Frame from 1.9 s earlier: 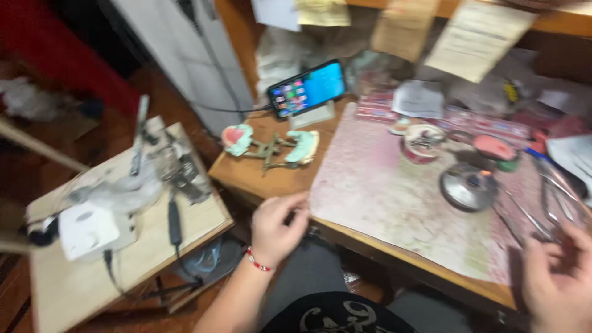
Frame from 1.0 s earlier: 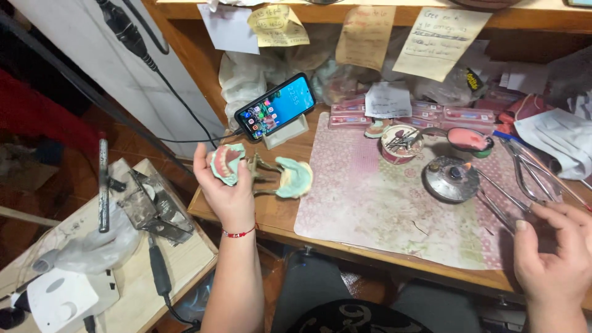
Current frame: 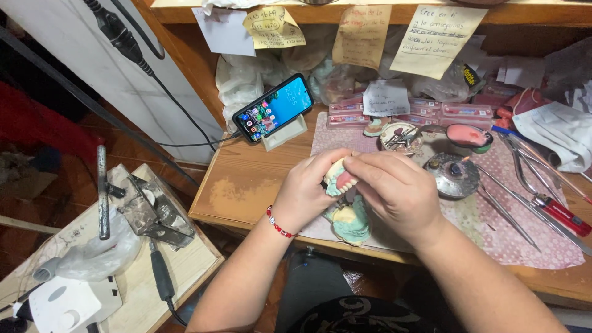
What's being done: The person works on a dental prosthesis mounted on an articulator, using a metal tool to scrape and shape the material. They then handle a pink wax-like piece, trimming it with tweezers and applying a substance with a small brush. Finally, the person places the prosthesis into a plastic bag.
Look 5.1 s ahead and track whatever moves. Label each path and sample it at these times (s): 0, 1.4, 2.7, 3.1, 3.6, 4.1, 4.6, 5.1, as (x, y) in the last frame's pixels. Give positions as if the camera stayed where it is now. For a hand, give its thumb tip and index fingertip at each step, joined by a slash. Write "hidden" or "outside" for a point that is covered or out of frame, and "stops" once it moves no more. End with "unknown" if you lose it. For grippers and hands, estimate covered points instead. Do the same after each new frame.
metal articulator with green dental casts: (346, 203) (329, 188) (454, 306) (492, 321) outside outside outside outside
pink wax denture: (346, 179) (387, 216) stops
thin double-ended metal carver: (520, 200) (520, 200) (520, 200) (543, 208) outside outside outside outside
left hand: (346, 186)/(352, 152) (327, 171)/(317, 141) (487, 292)/(480, 265) (531, 308)/(523, 279) outside outside outside outside
right hand: (352, 175)/(347, 165) (380, 228)/(387, 209) (554, 221)/(553, 215) (566, 229)/(560, 216) outside outside outside outside

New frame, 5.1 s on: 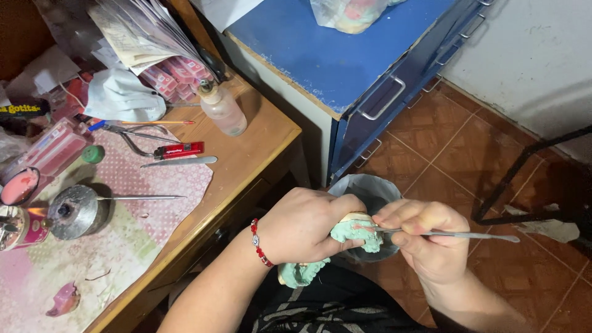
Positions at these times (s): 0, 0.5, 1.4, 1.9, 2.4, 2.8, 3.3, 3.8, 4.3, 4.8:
metal articulator with green dental casts: (331, 252) (338, 257) (362, 257) (374, 260) (375, 267) (381, 268) (377, 271) (378, 277) (372, 275) (367, 267)
thin double-ended metal carver: (442, 233) (453, 243) (522, 249) (540, 284) (527, 259) (506, 285) (491, 289) (498, 297) (481, 267) (457, 294)
left hand: (363, 244)/(356, 217) (372, 251)/(363, 222) (401, 247)/(406, 197) (407, 254)/(412, 222) (407, 250)/(406, 218) (396, 245)/(401, 217) (392, 252)/(398, 222) (392, 261)/(401, 233) (392, 255)/(399, 228) (395, 243)/(395, 213)
right hand: (396, 240)/(408, 232) (398, 243)/(411, 237) (451, 227)/(440, 214) (461, 265)/(477, 263) (460, 227)/(476, 232) (449, 268)/(460, 261) (439, 263)/(454, 264) (440, 275)/(455, 273) (436, 237)/(453, 244) (430, 272)/(418, 247)

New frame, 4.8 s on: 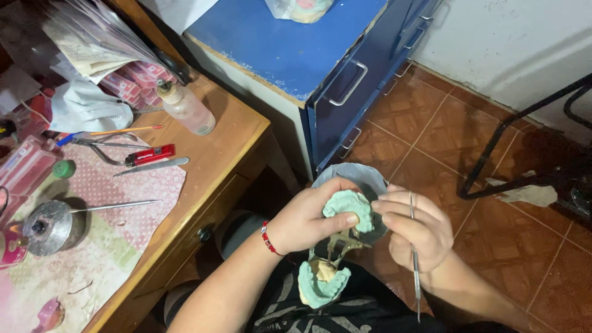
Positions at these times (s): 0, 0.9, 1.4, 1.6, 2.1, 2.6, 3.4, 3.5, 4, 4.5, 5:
metal articulator with green dental casts: (338, 244) (209, 296) outside outside outside outside outside stops
pink wax denture: (49, 314) (49, 314) (49, 314) (49, 314) (44, 312) (27, 330) (60, 299) (67, 291) (35, 281) (57, 277) (77, 262)
thin double-ended metal carver: (414, 254) (314, 180) (179, 160) (158, 176) stops
flat metal scalpel: (152, 166) (152, 166) (152, 166) (152, 166) (152, 166) (152, 166) (152, 166) (152, 166) (152, 166) (150, 173) (150, 180)
left hand: (361, 218)/(361, 190) (176, 277)/(156, 238) outside outside outside outside (47, 329)/(33, 301) (55, 312)/(39, 293) (16, 307)/outside (45, 306)/(15, 301) (37, 289)/(39, 276)
right hand: (392, 240)/(381, 218) (317, 186)/(319, 179) (190, 162)/(181, 160) (99, 244)/(91, 250) (29, 328)/(26, 325) outside (31, 307)/(35, 307) (51, 297)/(33, 293) (163, 164)/(159, 158) (175, 163)/(171, 161) (164, 186)/(153, 171)

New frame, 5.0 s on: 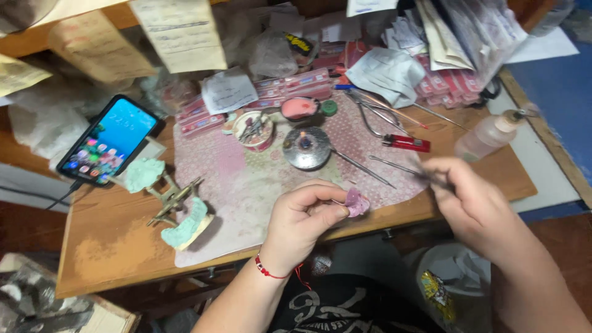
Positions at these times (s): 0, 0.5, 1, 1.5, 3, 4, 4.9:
pink wax denture: (355, 203) (550, 268) outside outside outside outside (516, 266)
flat metal scalpel: (433, 178) (572, 275) outside outside hidden hidden hidden
left hand: (348, 210)/(349, 200) (538, 259)/(544, 260) outside outside outside outside (529, 286)/(524, 238)
right hand: (437, 190)/(426, 168) (532, 281)/(537, 283) outside outside outside outside (532, 244)/(509, 259)

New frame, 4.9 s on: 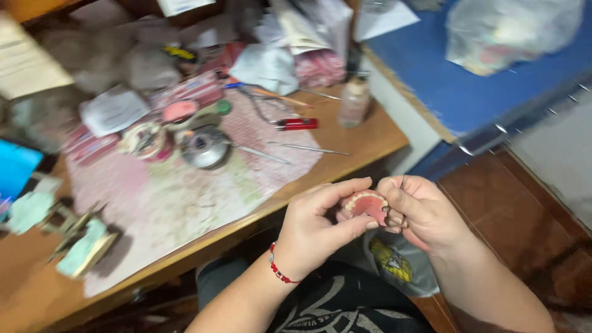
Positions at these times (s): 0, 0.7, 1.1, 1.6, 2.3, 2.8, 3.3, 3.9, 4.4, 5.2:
pink wax denture: (367, 207) (169, 228) (161, 230) (176, 220) (195, 210) (213, 204) (203, 215) (170, 214) (153, 197) (163, 178)
flat metal scalpel: hidden (140, 236) (100, 240) (139, 225) (207, 212) hidden hidden (213, 189) (211, 176) (211, 176)
pointed metal wax spatula: (262, 154) (262, 154) (262, 154) (262, 154) (262, 154) (262, 154) (262, 154) (262, 154) (253, 146) (238, 132)
left hand: (376, 221)/(365, 182) (169, 232)/(177, 204) (161, 235)/(170, 205) (177, 226)/(178, 193) (198, 217)/(189, 188) (224, 205)/(209, 187) (209, 220)/(200, 198) (166, 223)/(160, 221) (145, 201)/(144, 196) (153, 173)/(157, 166)
right hand: (387, 187)/(381, 206) (203, 227)/(196, 215) (169, 225)/(173, 234) (192, 213)/(189, 215) (246, 210)/(244, 206) (435, 222)/(437, 223) (413, 243)/(423, 238) (240, 187)/(237, 186) (271, 155)/(259, 154) (237, 126)/(224, 131)

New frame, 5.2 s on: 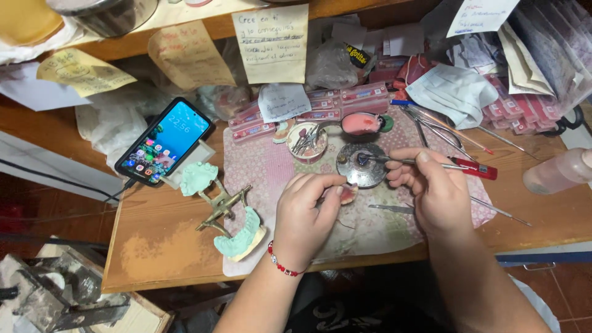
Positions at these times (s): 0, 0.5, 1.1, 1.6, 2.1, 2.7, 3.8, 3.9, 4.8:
pointed metal wax spatula: (421, 163) (423, 164) (423, 165) (422, 164) (422, 165) (421, 165) (411, 186) stops
right hand: (420, 155)/(395, 154) (421, 160)/(400, 155) (421, 160)/(400, 157) (420, 161)/(399, 157) (419, 161)/(400, 157) (417, 160)/(398, 158) (419, 183)/(399, 185) (418, 183)/(398, 185) (424, 180)/(406, 183)

